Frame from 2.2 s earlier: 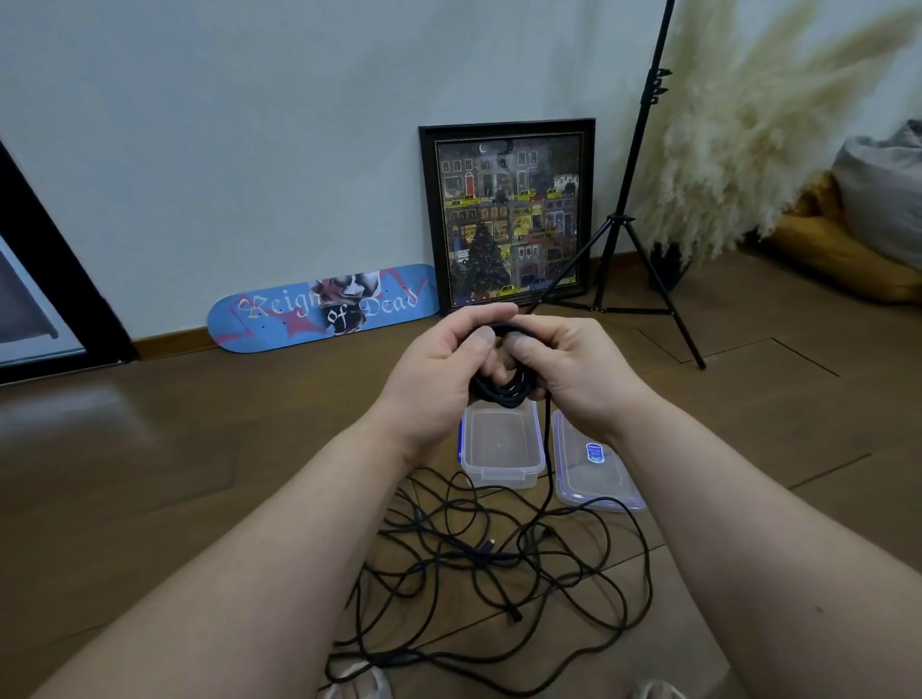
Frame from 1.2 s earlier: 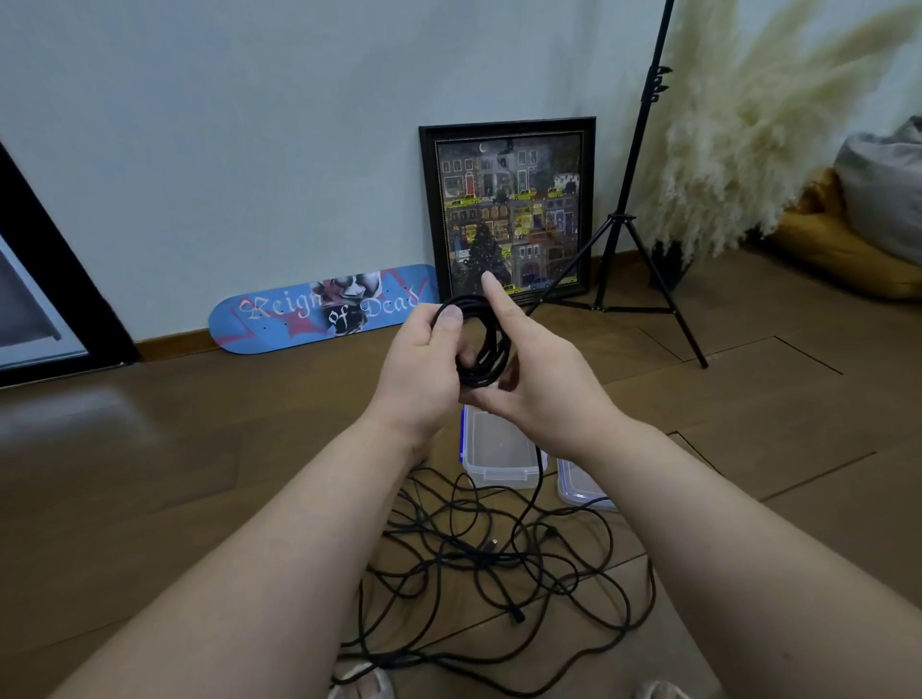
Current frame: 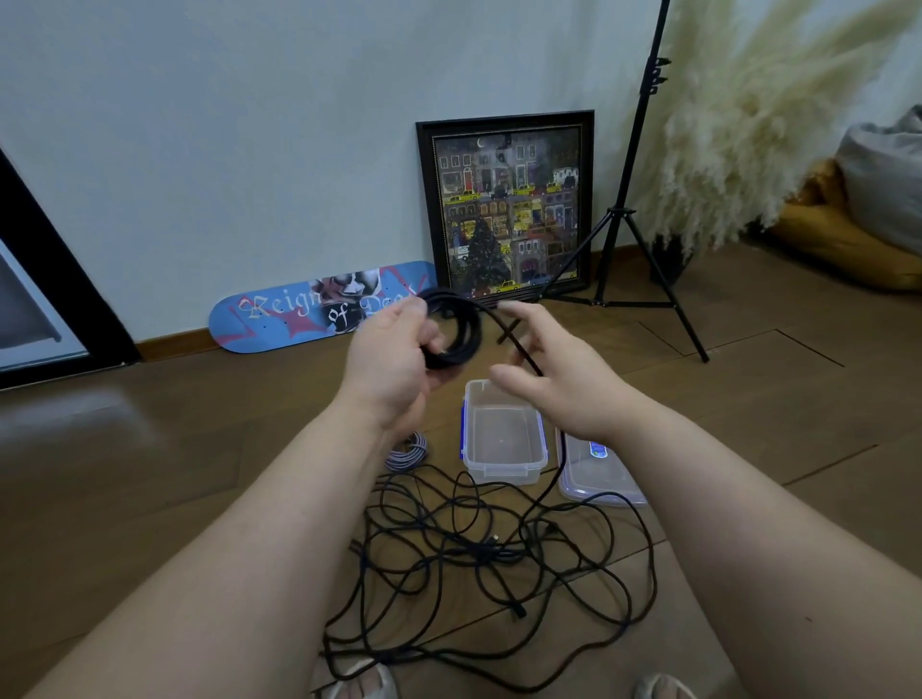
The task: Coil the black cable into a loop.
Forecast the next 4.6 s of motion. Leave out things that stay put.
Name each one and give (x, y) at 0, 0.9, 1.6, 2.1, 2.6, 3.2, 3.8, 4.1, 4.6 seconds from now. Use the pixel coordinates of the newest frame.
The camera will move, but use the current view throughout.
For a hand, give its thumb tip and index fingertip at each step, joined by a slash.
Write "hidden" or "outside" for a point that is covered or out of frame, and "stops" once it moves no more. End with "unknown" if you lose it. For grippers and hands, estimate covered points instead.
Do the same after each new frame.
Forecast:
black cable: (464, 343) (391, 333) (404, 333) (477, 365) (496, 357) (486, 348) (483, 363) (495, 355) (463, 343)
left hand: (420, 302)/(441, 302) (350, 320)/(368, 325) (364, 314)/(379, 303) (447, 318)/(478, 312) (456, 317)/(483, 316) (443, 310)/(457, 329) (447, 329)/(474, 309) (463, 328)/(487, 320) (415, 304)/(439, 295)
right hand: (487, 370)/(491, 302) (542, 329)/(541, 328) (476, 409)/(499, 427) (488, 325)/(490, 357) (506, 325)/(511, 327) (445, 373)/(479, 280) (447, 392)/(460, 286) (453, 376)/(477, 280) (506, 369)/(497, 317)

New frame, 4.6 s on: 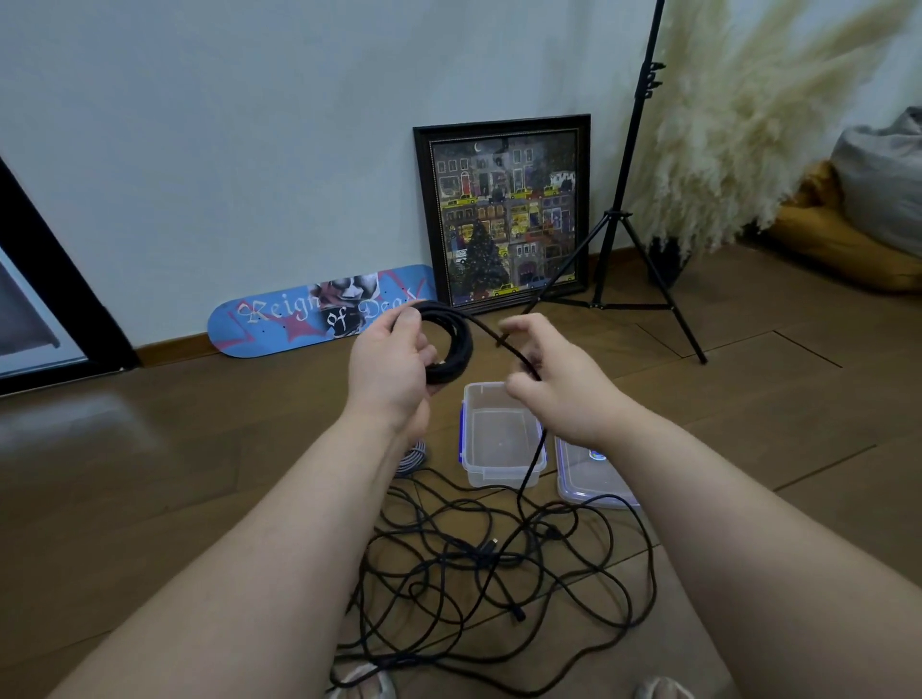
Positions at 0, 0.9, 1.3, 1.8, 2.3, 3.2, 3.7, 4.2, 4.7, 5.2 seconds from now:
black cable: (460, 347) (494, 382) (495, 376) (491, 374) (497, 349) (484, 343) (415, 335) (423, 344) (452, 344) (480, 371)
left hand: (411, 310)/(434, 301) (461, 327)/(487, 322) (459, 341)/(482, 321) (453, 326)/(473, 312) (480, 327)/(480, 293) (446, 312)/(467, 301) (376, 324)/(388, 314) (387, 330)/(403, 319) (431, 337)/(449, 322) (468, 330)/(479, 324)
right hand: (502, 373)/(493, 321) (478, 329)/(485, 338) (496, 332)/(491, 332) (447, 420)/(466, 289) (446, 370)/(480, 289) (437, 367)/(476, 275) (517, 368)/(517, 366) (537, 310)/(522, 317) (459, 364)/(461, 381) (492, 348)/(483, 335)

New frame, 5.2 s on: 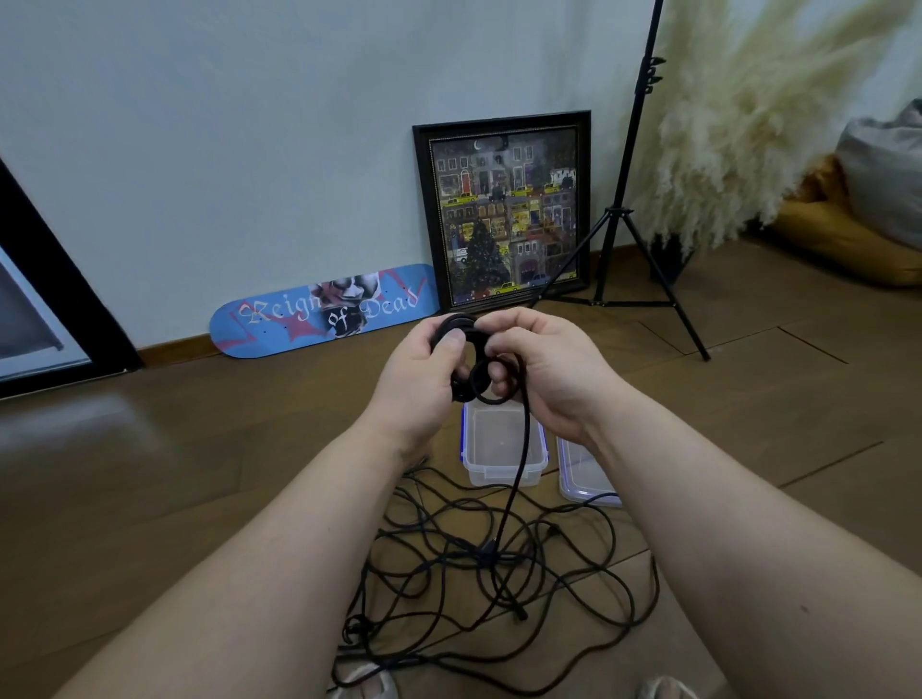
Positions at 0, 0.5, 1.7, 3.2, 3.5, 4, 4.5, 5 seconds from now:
black cable: (477, 369) (471, 366) (477, 383) (480, 332) (470, 329) (474, 373) (489, 383) (488, 377)
left hand: (464, 328)/(476, 322) (439, 322)/(462, 315) (466, 338)/(476, 313) (451, 301)/(475, 310) (449, 302)/(472, 310) (451, 298)/(466, 304) (467, 305)/(481, 321) (460, 303)/(472, 318)
right hand: (489, 346)/(480, 334) (478, 354)/(498, 345) (484, 326)/(468, 297) (472, 339)/(464, 294) (479, 325)/(464, 303) (470, 329)/(460, 285) (488, 319)/(475, 304) (492, 320)/(474, 305)

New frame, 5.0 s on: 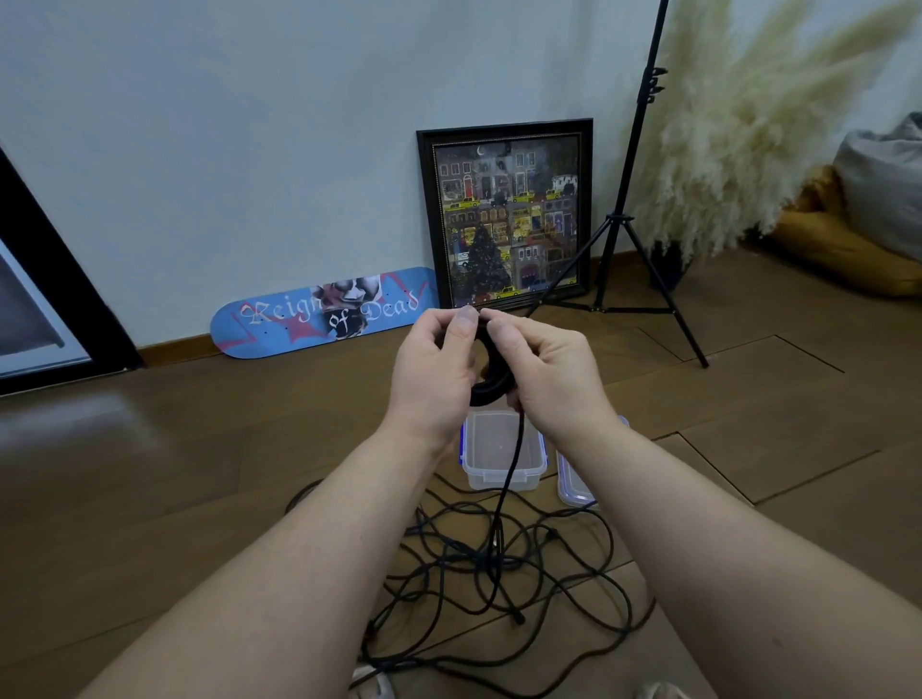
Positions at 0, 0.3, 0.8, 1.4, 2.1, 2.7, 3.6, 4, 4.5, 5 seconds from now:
black cable: (491, 380) (428, 343) (426, 349) (478, 377) (477, 376) (499, 385) (404, 340) (451, 357) (490, 372) (469, 358)
left hand: (465, 307)/(477, 323) (381, 290)/(393, 311) (397, 300)/(402, 308) (429, 310)/(462, 329) (432, 302)/(459, 323) (478, 311)/(487, 324) (358, 302)/(371, 301) (425, 318)/(441, 313) (461, 312)/(474, 323) (437, 306)/(451, 313)
right hand: (496, 325)/(478, 310) (513, 413)/(498, 383) (447, 383)/(446, 396) (481, 351)/(479, 340) (484, 334)/(480, 309) (502, 325)/(488, 320) (538, 369)/(535, 365) (461, 365)/(450, 370) (494, 336)/(501, 338) (476, 378)/(479, 364)

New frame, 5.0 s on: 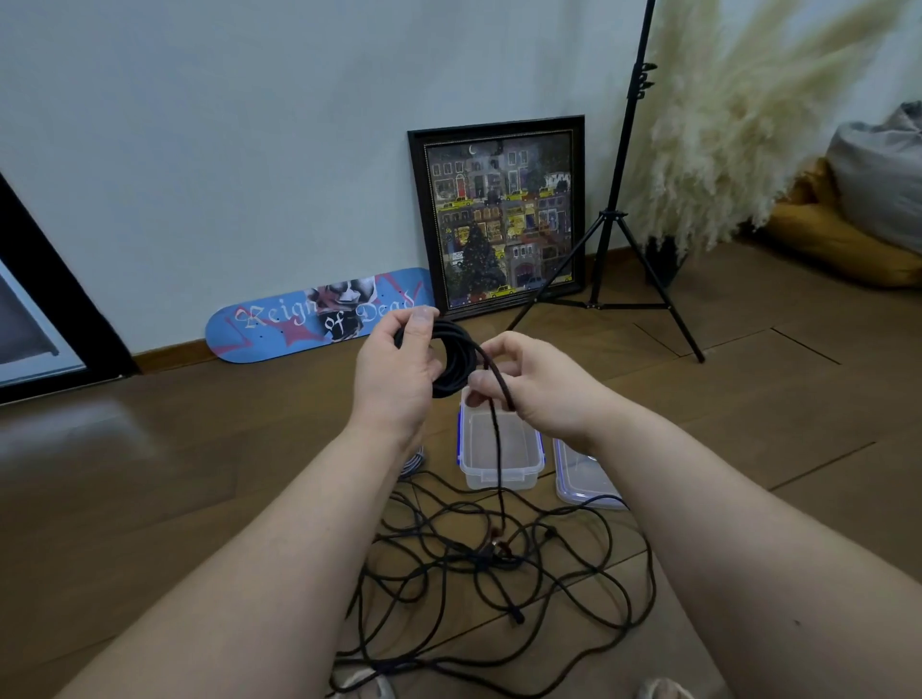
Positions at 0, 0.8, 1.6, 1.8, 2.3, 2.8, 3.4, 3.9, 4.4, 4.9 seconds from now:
black cable: (457, 359) (466, 377) (467, 378) (462, 375) (475, 367) (464, 346) (474, 360) (469, 376) (465, 359) (460, 368)
left hand: (424, 307)/(438, 314) (462, 319)/(462, 319) (453, 311)/(462, 317) (440, 304)/(447, 313) (455, 321)/(461, 292) (422, 314)/(438, 289) (440, 325)/(455, 302) (460, 313)/(473, 302) (417, 296)/(445, 299) (429, 307)/(449, 318)
right hand: (465, 379)/(467, 364) (471, 334)/(489, 349) (470, 341)/(470, 289) (468, 331)/(466, 282) (493, 325)/(476, 298) (492, 339)/(483, 328) (493, 313)/(482, 288) (484, 323)/(458, 297) (425, 405)/(450, 275) (428, 402)/(427, 300)

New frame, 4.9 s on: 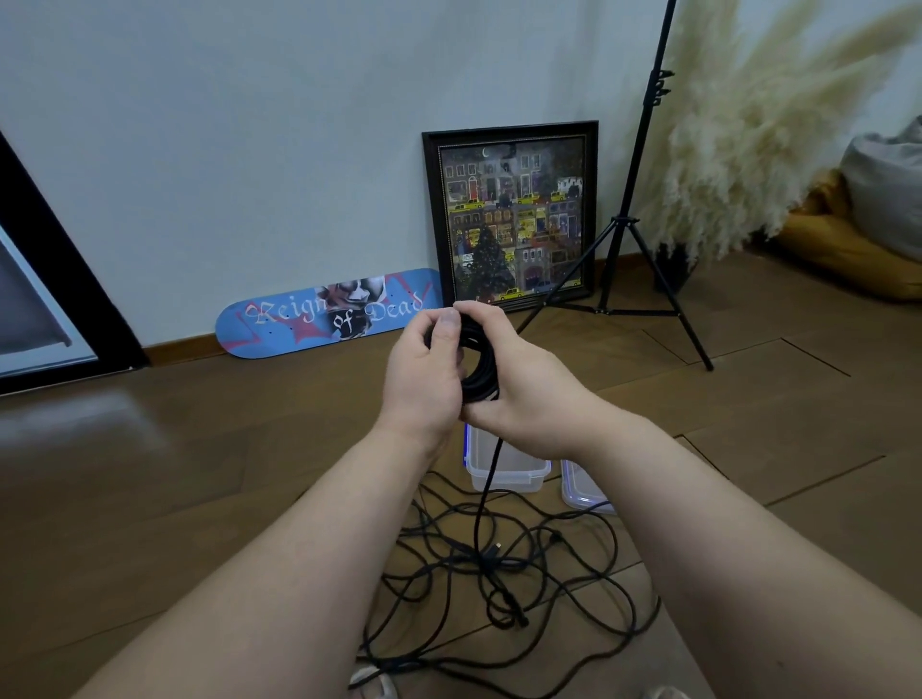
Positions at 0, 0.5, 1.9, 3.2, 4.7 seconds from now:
black cable: (481, 369) (510, 369) (421, 348) (489, 398) (472, 377)
left hand: (452, 307)/(472, 319) (480, 308)/(498, 311) (371, 294)/(396, 300) (454, 322)/(481, 332) (458, 305)/(461, 316)
right hand: (449, 401)/(450, 300) (520, 304)/(500, 307) (513, 402)/(509, 408) (485, 342)/(488, 355) (474, 359)/(487, 280)

